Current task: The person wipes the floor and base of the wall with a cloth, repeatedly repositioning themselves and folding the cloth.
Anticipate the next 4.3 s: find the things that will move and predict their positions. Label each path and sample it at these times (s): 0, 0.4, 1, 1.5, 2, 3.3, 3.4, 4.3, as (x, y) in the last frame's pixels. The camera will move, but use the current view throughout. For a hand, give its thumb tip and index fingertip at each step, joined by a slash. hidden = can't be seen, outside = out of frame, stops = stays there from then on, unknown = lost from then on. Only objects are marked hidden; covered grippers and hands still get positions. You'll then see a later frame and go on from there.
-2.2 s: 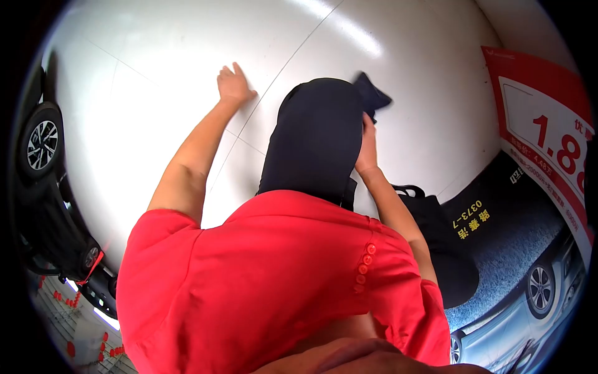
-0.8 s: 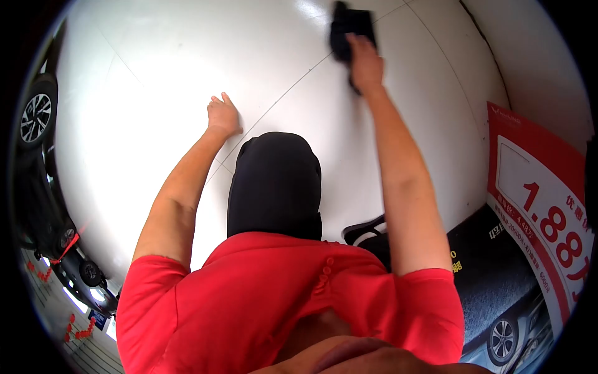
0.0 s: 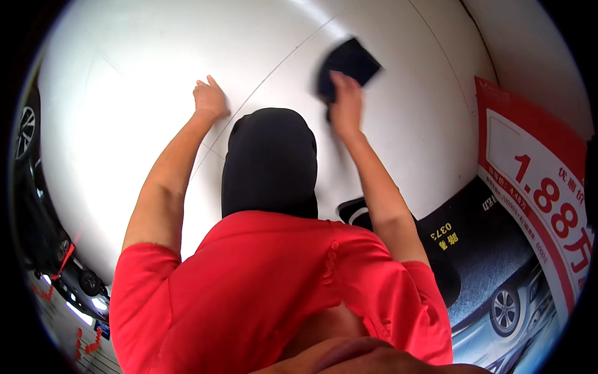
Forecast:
dark navy cloth: (347, 67) (413, 81) (330, 125) (463, 143) (300, 71) outside (395, 0) (335, 75)
right hand: (342, 96)/(334, 74) (407, 103)/(412, 82) (341, 155)/(329, 138) (465, 150)/(475, 136) (295, 119)/(279, 96) outside (385, 21)/outside (299, 93)/(297, 65)

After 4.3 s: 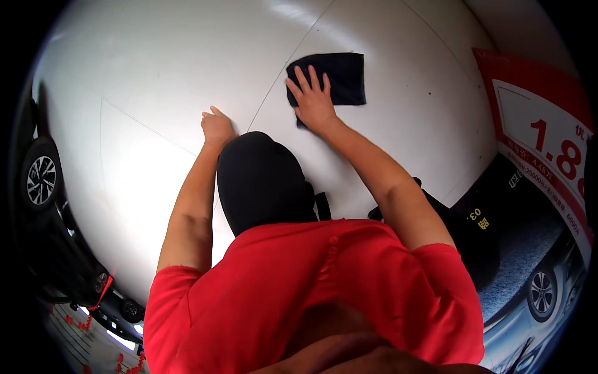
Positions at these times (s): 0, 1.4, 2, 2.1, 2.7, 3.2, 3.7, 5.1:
dark navy cloth: (329, 80) (416, 153) (457, 134) (467, 131) (485, 125) (501, 154) hidden (463, 159)
red and white price sign: (559, 151) (559, 151) (559, 151) (559, 151) (559, 151) (548, 134) (556, 99) hidden
left hand: (235, 132)/(209, 106) (212, 122)/(203, 105) (477, 48)/(466, 16) (541, 62)/(539, 32) unknown
right hand: (299, 105)/(289, 79) (423, 169)/(414, 154) (450, 151)/(453, 140) (462, 144)/(465, 134) (476, 136)/(485, 125) (499, 164)/(507, 158) (423, 204)/(436, 209) (457, 153)/(469, 157)

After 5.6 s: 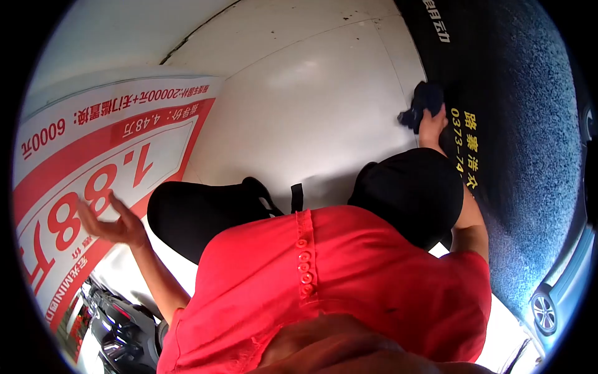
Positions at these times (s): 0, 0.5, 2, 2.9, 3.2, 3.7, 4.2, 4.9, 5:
dark navy cloth: (423, 104) (392, 21) (360, 38) (297, 86) (292, 29) outside (179, 34) (206, 31) (221, 20)
left hand: (107, 192)/(83, 200) (123, 119)/(109, 97) (169, 53)/(166, 39) (217, 55)/(212, 37) (221, 50)/(217, 33) (201, 92)/(202, 84) (163, 163)/(159, 147) (168, 194)/(163, 181) (169, 192)/(163, 179)
right hand: (423, 109)/(442, 103) (393, 29)/(403, 17) (361, 47)/(358, 29) (293, 104)/(292, 80) (298, 18)/outside outside (190, 29)/(170, 26) (217, 37)/(203, 37) (234, 22)/(219, 21)

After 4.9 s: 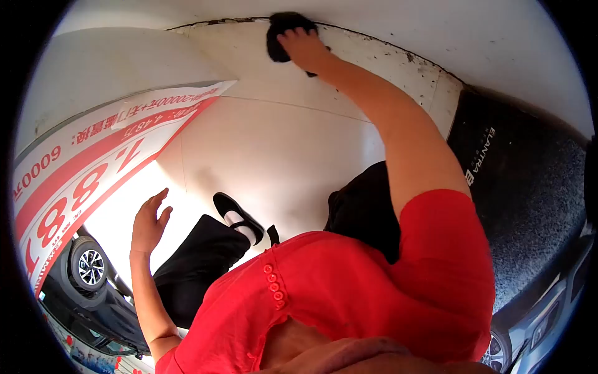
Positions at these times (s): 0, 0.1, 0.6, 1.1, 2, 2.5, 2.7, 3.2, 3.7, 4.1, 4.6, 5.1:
dark navy cloth: (289, 35) (312, 36) (427, 83) (469, 60) (420, 95) (438, 83) (399, 79) (366, 59) (424, 96) (424, 87) (421, 111) (426, 97)
left hand: (169, 210)/(165, 190) (171, 211)/(167, 190) (194, 173)/(197, 148) (200, 177)/(201, 152) (207, 150)/(211, 131) (194, 170)/(195, 150) (200, 162)/(202, 143) (195, 168)/(197, 147) (188, 163)/(192, 143) (175, 177)/(177, 158) (197, 192)/(201, 169) (190, 178)/(195, 159)
right hand: (294, 51)/(281, 38) (322, 50)/(309, 35) (427, 91)/(437, 74) (448, 61)/(473, 55) (415, 102)/(417, 84) (431, 83)/(438, 69) (396, 90)/(389, 72) (367, 63)/(347, 51) (441, 99)/(441, 85) (452, 90)/(449, 72) (429, 140)/(436, 126) (454, 103)/(462, 94)

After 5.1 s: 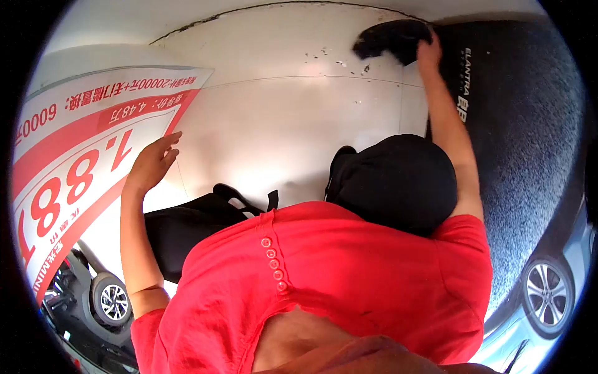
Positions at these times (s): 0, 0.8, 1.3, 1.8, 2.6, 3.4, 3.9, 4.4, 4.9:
dark navy cloth: (394, 40) (344, 54) (332, 26) (289, 25) (353, 46) (354, 69) (355, 81) (358, 97) (359, 95)
left hand: (175, 152)/(178, 135) (217, 118)/(222, 102) (281, 37)/(275, 20) (265, 52)/(271, 25) (319, 63)/(332, 47) (310, 79)/(319, 66) (324, 105)/(324, 84) (344, 110)/(341, 91) (357, 82)/(349, 81)
right hand: (421, 37)/(427, 28) (356, 39)/(355, 29) (352, 19)/(338, 3) (327, 23)/(315, 9) (391, 46)/(386, 35) (387, 83)/(385, 64) (373, 96)/(385, 78) (367, 99)/(375, 91) (369, 89)/(366, 84)

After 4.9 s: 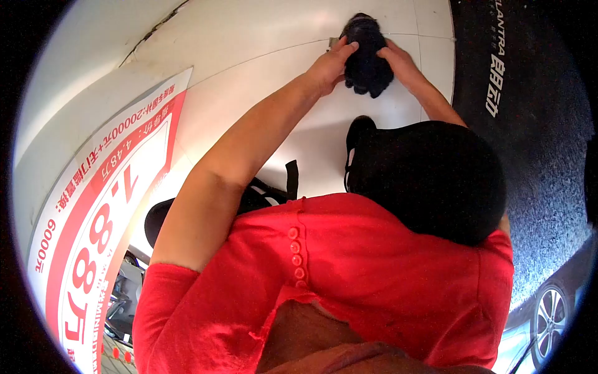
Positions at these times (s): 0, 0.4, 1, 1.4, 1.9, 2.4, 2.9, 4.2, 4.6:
dark navy cloth: (365, 56) (351, 57) (302, 40) (299, 59) (325, 63) (339, 78) (334, 49) (322, 62) (316, 89)
left hand: (358, 43)/(350, 40) (362, 42)/(361, 41) outside (294, 41)/(299, 34) (324, 57)/(324, 50) (343, 85)/(323, 72) (339, 60)/(324, 40) (328, 61)/(320, 48) (319, 90)/(299, 73)
right hand: (376, 48)/(372, 40) (362, 45)/(349, 44) outside (321, 87)/(328, 72) (372, 59)/(373, 53) (359, 101)/(368, 90) (356, 68)/(361, 55) (351, 84)/(355, 80) (338, 135)/(339, 127)

